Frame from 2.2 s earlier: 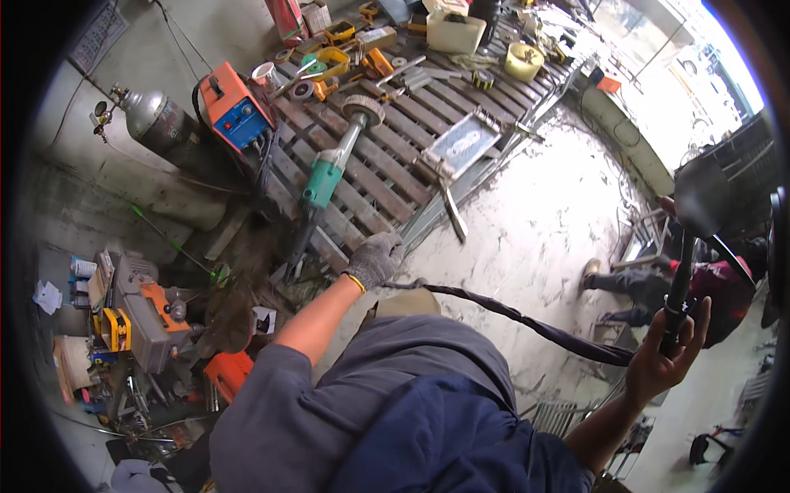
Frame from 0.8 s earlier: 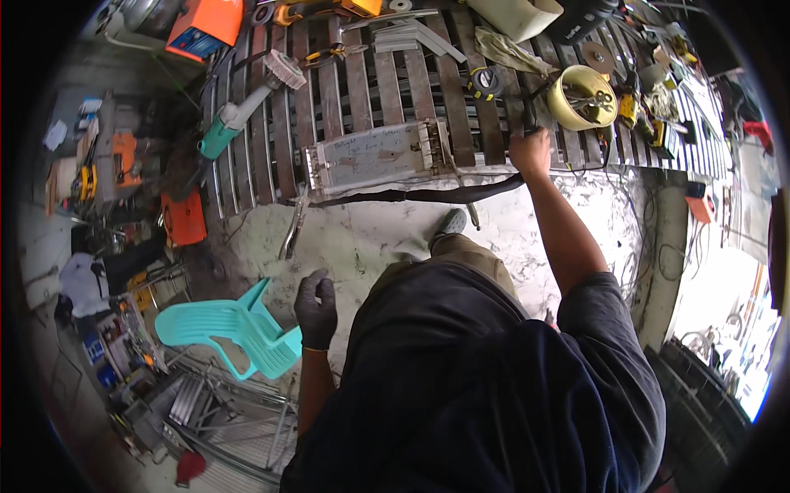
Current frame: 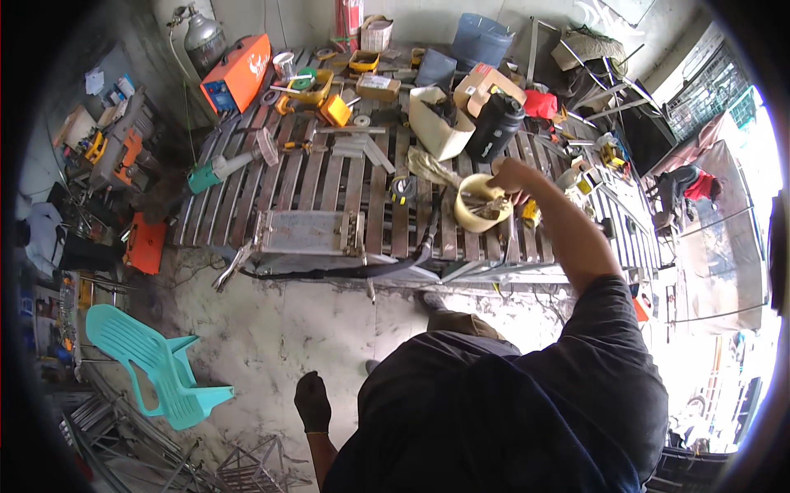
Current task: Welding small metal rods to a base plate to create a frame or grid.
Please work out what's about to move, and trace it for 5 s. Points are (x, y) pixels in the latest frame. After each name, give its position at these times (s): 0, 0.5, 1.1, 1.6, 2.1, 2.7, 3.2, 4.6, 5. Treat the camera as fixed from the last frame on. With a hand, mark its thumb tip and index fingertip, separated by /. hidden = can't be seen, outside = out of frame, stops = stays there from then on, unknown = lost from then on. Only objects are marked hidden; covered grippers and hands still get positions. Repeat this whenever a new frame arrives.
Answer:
bundle of thin steel rods: hidden hidden hidden (482, 42) (484, 36) (492, 34) (511, 6) (450, 295) (462, 320)
right hand: (486, 185)/(501, 190) (525, 86)/(535, 94) (499, 54)/(497, 57) (492, 44)/(500, 51) (495, 35)/(500, 43) (501, 26)/(504, 25) outside (499, 38)/(501, 38) (488, 33)/(483, 31)

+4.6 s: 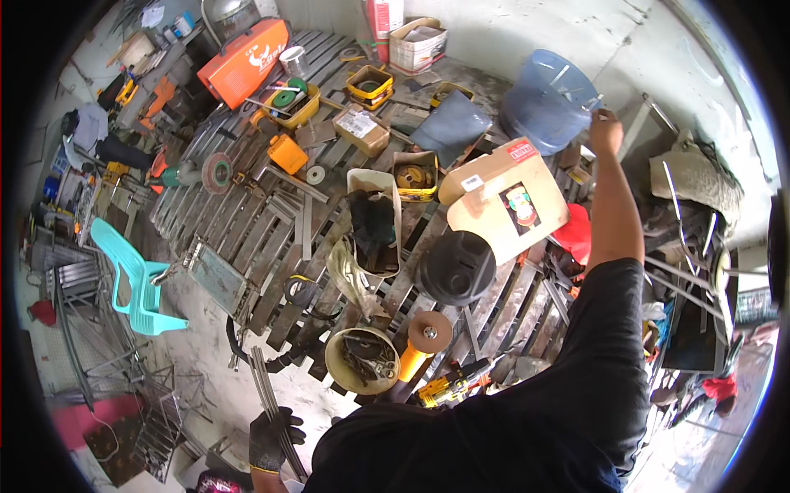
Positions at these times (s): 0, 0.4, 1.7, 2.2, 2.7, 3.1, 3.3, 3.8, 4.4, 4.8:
bundle of thin steel rods: (276, 413) (284, 432) (214, 341) (226, 303) (209, 322) (220, 381) (224, 394) (199, 353) (193, 272) (171, 275)
single steel rod: (592, 105) hidden hidden (530, 463) outside (281, 477) (252, 424) (224, 384) (269, 306) (519, 64)
left hand: (279, 412)/(288, 412) (291, 435)/(298, 432) (214, 353)/(218, 355) (223, 310)/(229, 314) (205, 333)/(213, 333) (220, 383)/(228, 391) (229, 404)/(240, 409) (207, 367)/(215, 371) (191, 268)/(196, 267) (166, 269)/(173, 268)
right hand: (592, 109)/(596, 110) (592, 93)/(588, 87) unknown

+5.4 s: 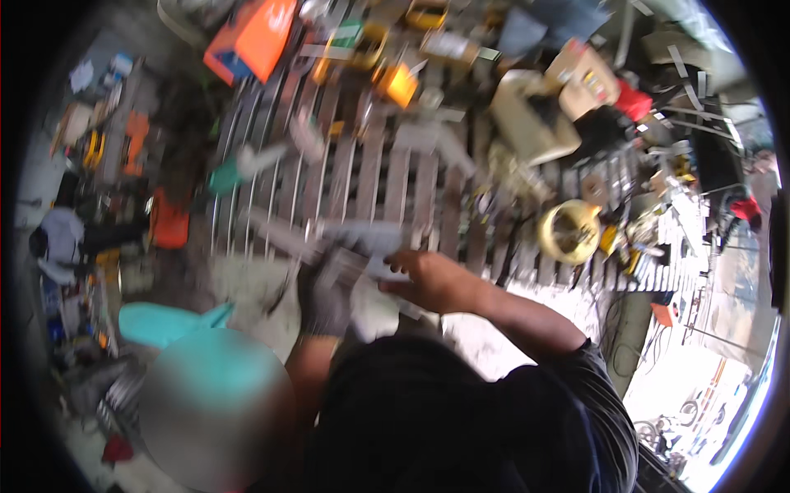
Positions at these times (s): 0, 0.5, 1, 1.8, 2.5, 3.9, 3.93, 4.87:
bundle of thin steel rods: (323, 253) (377, 260) (464, 217) (512, 248) (493, 228) (520, 249) (522, 250) (535, 241)
left hand: (335, 251)/(338, 238) (376, 269)/(384, 269) (359, 247)/(364, 247) (347, 243)/(351, 245) (362, 243)/(367, 250) (340, 228)/(348, 229) (342, 227)/(350, 228) (369, 228)/(374, 232)
right hand: (390, 279)/(398, 260) (420, 295)/(429, 295) (484, 273)/(483, 280) (518, 309)/(513, 319) (507, 297)/(504, 307) (513, 303)/(506, 314) (517, 304)/(509, 316) (530, 299)/(522, 312)

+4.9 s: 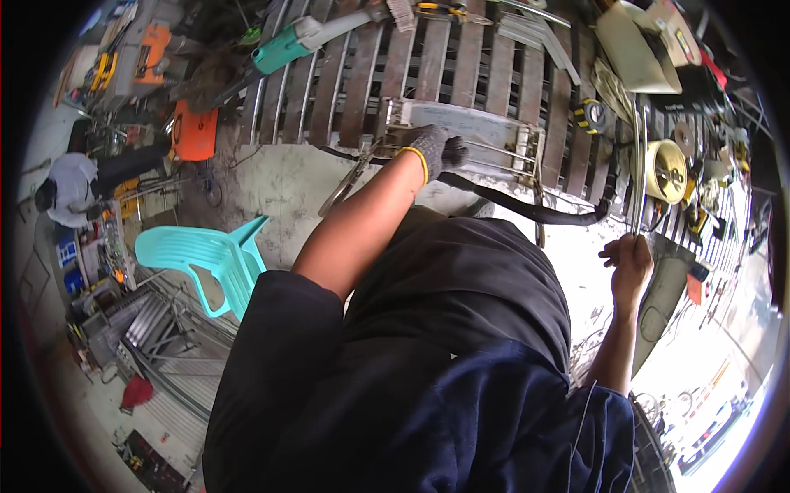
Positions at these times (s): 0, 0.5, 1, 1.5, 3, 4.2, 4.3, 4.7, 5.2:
bundle of thin steel rods: (639, 173) (631, 147) (589, 153) (501, 144) (463, 146) (461, 137) stops
metal locking pliers: (348, 181) (348, 181) (348, 181) (348, 181) (348, 181) (348, 181) (348, 181) (357, 166) (356, 165)
left hand: (448, 130)/(455, 135) (473, 138)/(479, 138) (494, 146)/(502, 161) (494, 145)/(503, 149) (452, 121)/(461, 121) (457, 153)/(451, 160) (437, 154)/(434, 159) (364, 156)/(371, 159) (352, 153)/(355, 157)
right hand: (629, 233)/(618, 246) (626, 208)/(617, 225) (600, 224)/(592, 240) (541, 204)/(537, 220) (641, 221)/(626, 231) (534, 148)/(532, 139) (521, 140)/(517, 131) (499, 127)/(497, 122) (482, 137)/(483, 120)

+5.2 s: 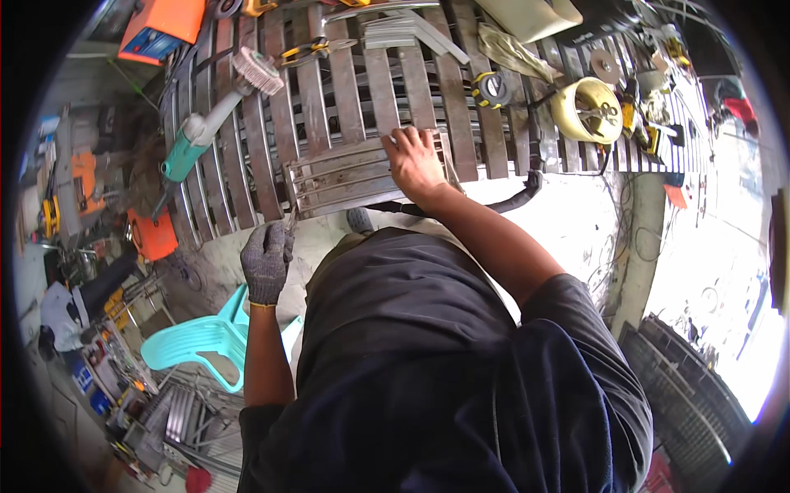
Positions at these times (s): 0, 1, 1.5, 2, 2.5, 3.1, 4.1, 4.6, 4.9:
black TIG welding torch: (535, 145) (535, 145) (535, 145) (535, 145) (535, 145) (555, 144) (442, 285) (489, 260) (481, 186)
left hand: (279, 226)/(285, 227) (312, 228)/(303, 214) (330, 231)/(313, 204) (408, 185)/(387, 141) (402, 190)/(386, 146) (342, 266)/(314, 243) (263, 290)/(248, 273) (295, 282)/(293, 272) (281, 246)/(277, 240)
right hand: (394, 157)/(390, 139) (384, 149)/(388, 144) (426, 154)/(416, 128) (523, 204)/(528, 178) (531, 160)/(564, 149) (536, 157)/(556, 152) (433, 332)/(464, 299) (472, 311)/(523, 276) (481, 246)/(515, 196)

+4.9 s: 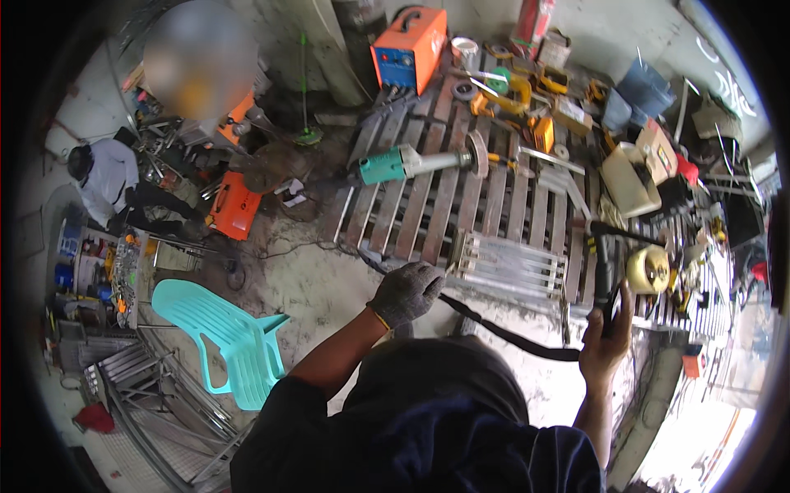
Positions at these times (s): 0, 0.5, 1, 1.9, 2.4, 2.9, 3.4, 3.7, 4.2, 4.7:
black TIG welding torch: (604, 283) (564, 275) (398, 299) (517, 273) (523, 256) (514, 257) (513, 257) (514, 256) (514, 255) (522, 254)
left hand: (441, 284)/(438, 278) (434, 251)/(427, 248) (437, 247)/(433, 241) (492, 289)/(484, 268) (509, 280)/(507, 254) (527, 290)/(517, 256) (522, 286)/(510, 265) (523, 287)/(511, 264) (527, 289)/(512, 264) (529, 287)/(515, 256)
right hand: (599, 316)/(620, 291) (560, 301)/(582, 274) (411, 336)/(406, 296) (520, 292)/(532, 260) (523, 274)/(536, 247) (520, 276)/(529, 247) (520, 274)/(527, 246) (521, 273)/(526, 245) (519, 272)/(524, 244) (526, 274)/(539, 244)

